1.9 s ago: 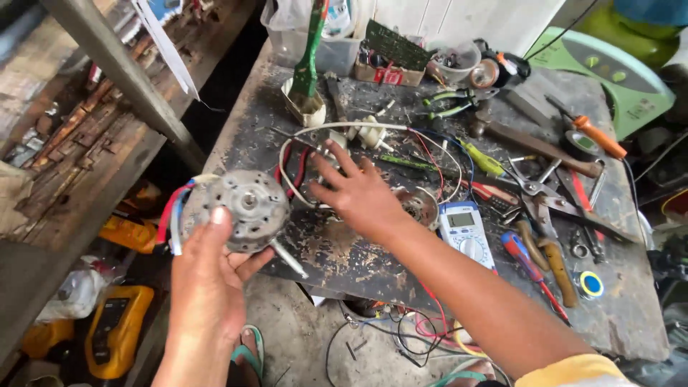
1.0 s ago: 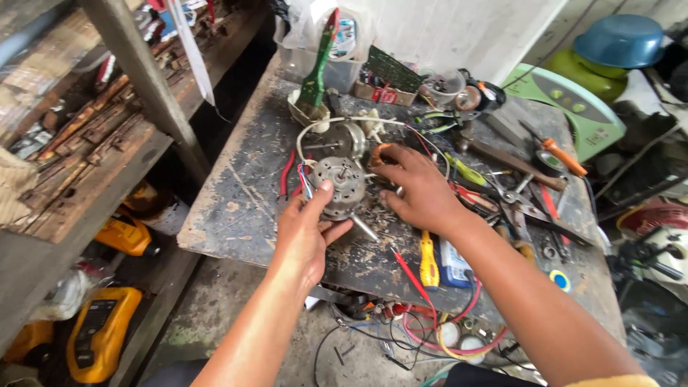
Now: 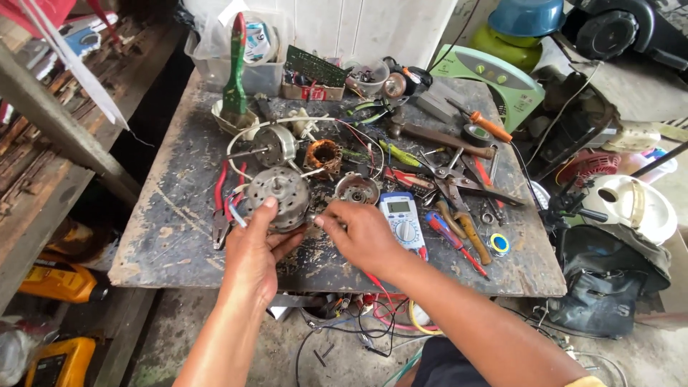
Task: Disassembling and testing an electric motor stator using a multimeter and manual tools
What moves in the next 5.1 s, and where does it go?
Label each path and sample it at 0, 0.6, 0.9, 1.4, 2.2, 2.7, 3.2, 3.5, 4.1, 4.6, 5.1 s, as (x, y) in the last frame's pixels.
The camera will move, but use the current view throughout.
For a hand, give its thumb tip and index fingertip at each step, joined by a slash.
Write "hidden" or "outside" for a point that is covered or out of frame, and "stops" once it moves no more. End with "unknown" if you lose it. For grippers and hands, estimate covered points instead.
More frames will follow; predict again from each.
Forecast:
silver fan motor with red, blue and white wires: (276, 200) (257, 198) (252, 202) (248, 198) (278, 190) (288, 188) (310, 198) (307, 203) stops
round perforated metal motor end cap: (356, 192) (356, 192) (355, 194) (318, 207) (313, 240) (308, 242) hidden hidden hidden hidden hidden
left hand: (271, 198)/(277, 207) (236, 198)/(259, 208) (218, 200)/(258, 210) (206, 196)/(255, 200) (254, 186)/(284, 199) (266, 182)/(293, 195) (296, 192)/(309, 205) (293, 196)/(305, 206) (292, 196)/(297, 212) (294, 200)/(297, 213) (285, 196)/(289, 195)
right hand: (320, 218)/(324, 225) (367, 205)/(362, 188) (358, 222)/(353, 188) (339, 195)/(326, 197) (314, 248)/(317, 208) (309, 251)/(321, 216) (312, 253)/(332, 226) (317, 249)/(332, 227) (347, 182)/(335, 177) (323, 184)/(315, 179) (318, 196)/(309, 165)

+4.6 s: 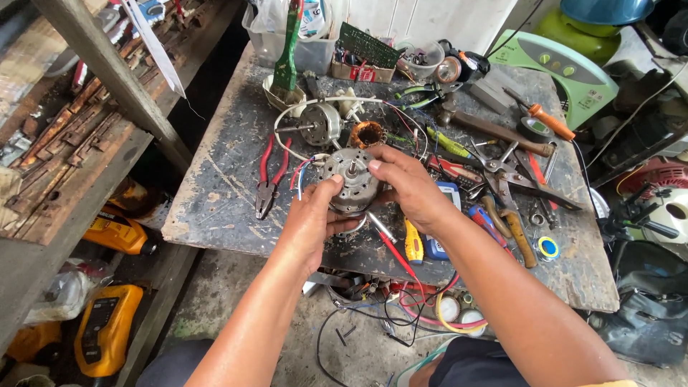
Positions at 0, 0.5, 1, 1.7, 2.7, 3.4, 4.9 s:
silver fan motor with red, blue and white wires: (350, 181) (347, 181) (352, 182) (341, 174) (341, 171) (332, 149) (291, 160)
round perforated metal motor end cap: hidden hidden hidden hidden (356, 200) (356, 200) (335, 187)
left hand: (340, 177)/(339, 191) (331, 172)/(333, 172) (335, 168)/(341, 175) (328, 165)/(330, 169) (331, 163)/(330, 164) (308, 140)/(326, 144) (255, 156)/(288, 155)
right hand: (370, 164)/(360, 159) (364, 175)/(356, 143) (358, 203)/(360, 151) (451, 168)/(463, 145) (381, 239)/(383, 241) (368, 227)/(378, 195) (318, 209)/(333, 158)

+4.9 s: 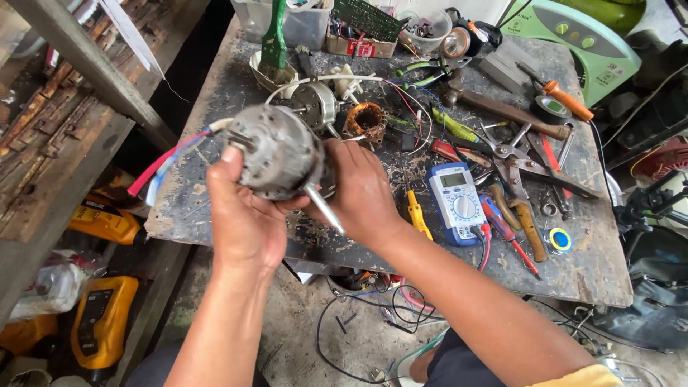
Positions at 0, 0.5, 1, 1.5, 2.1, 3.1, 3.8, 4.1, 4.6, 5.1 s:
silver fan motor with red, blue and white wires: (274, 152) (276, 158) (275, 162) (158, 175) (237, 161) (314, 202) (312, 209) (306, 206) (316, 197) (315, 199)
round perforated metal motor end cap: (326, 181) (340, 174) (353, 168) (365, 163) hidden (271, 163) stops
small thin metal blade: hidden hidden hidden hidden hidden hidden (404, 165) (376, 148) (374, 150) (358, 172)
left hand: (231, 148)/(272, 145) (235, 157)/(272, 144) (234, 160)/(271, 151) (91, 188)/(142, 157) (210, 172)/(198, 134) (337, 211)/(312, 180) (331, 226)/(310, 178) (326, 220)/(299, 179) (344, 218)/(316, 174) (339, 220)/(303, 175)
right hand: (310, 202)/(325, 146) (308, 197)/(322, 136) (313, 194)/(321, 137) (348, 184)/(369, 136) (256, 179)/(253, 144) (403, 183)/(405, 181) (394, 165)/(394, 162) (378, 175)/(375, 172) (380, 169)/(374, 156) (371, 169)/(373, 162)

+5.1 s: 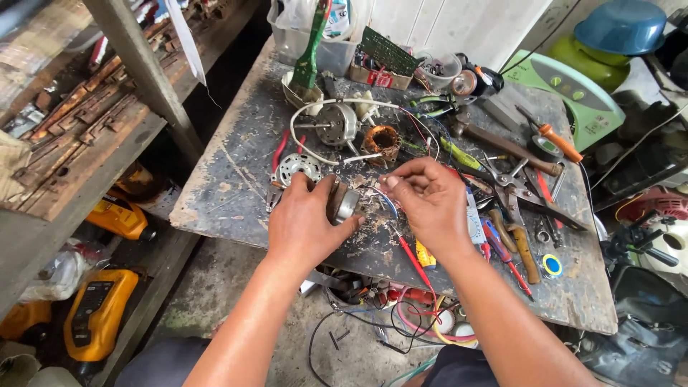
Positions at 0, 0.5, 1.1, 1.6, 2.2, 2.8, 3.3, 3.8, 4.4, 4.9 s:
small thin metal blade: (381, 181) (359, 179) (354, 182) (357, 182) (364, 183) (366, 176) (357, 180) (352, 189) stops
left hand: (359, 222)/(329, 179) (352, 181)/(355, 176) (346, 178)/(348, 173) (349, 181)/(354, 180) (350, 168)/(348, 199) (358, 161)/(352, 189) (350, 159)/(343, 186) (335, 175)/(333, 182) (336, 182)/(343, 176) (335, 181)/(341, 175)
right hand: (392, 179)/(395, 173) (369, 172)/(365, 178) (364, 179)/(359, 186) (364, 178)/(358, 183) (369, 183)/(365, 186) (367, 180)/(365, 190) (364, 180)/(358, 182) (364, 193)/(361, 189) (359, 187)/(354, 185) (361, 189)/(356, 187)

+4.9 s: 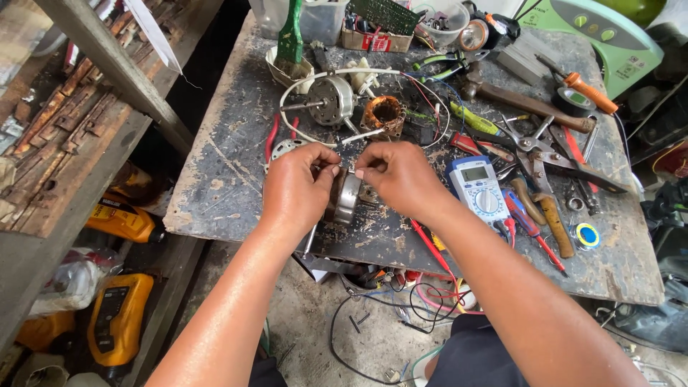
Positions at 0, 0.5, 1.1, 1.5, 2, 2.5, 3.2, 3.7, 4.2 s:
right hand: (362, 174)/(357, 172) (349, 192)/(349, 173) stops

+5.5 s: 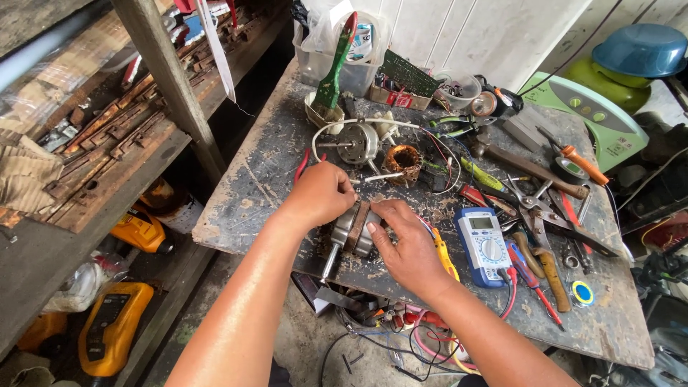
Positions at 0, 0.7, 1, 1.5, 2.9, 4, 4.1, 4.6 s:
silver fan motor with red, blue and white wires: (356, 228) (355, 228) (355, 228) (362, 230) (362, 230) (372, 244) (373, 239) (387, 234)
left hand: (352, 197)/(354, 202) (348, 197)/(351, 201) (350, 199)/(354, 199) (350, 191)/(356, 192) (408, 199)/(408, 200) (392, 267)/(388, 238) (403, 259)/(390, 238) (402, 235)/(383, 232)
right hand: (371, 223)/(369, 206) (372, 224)/(370, 207) (372, 223)/(370, 207) (379, 205)/(374, 202) (436, 208)/(427, 204) (465, 166)/(462, 164) (448, 147)/(447, 144) (427, 121)/(415, 129)

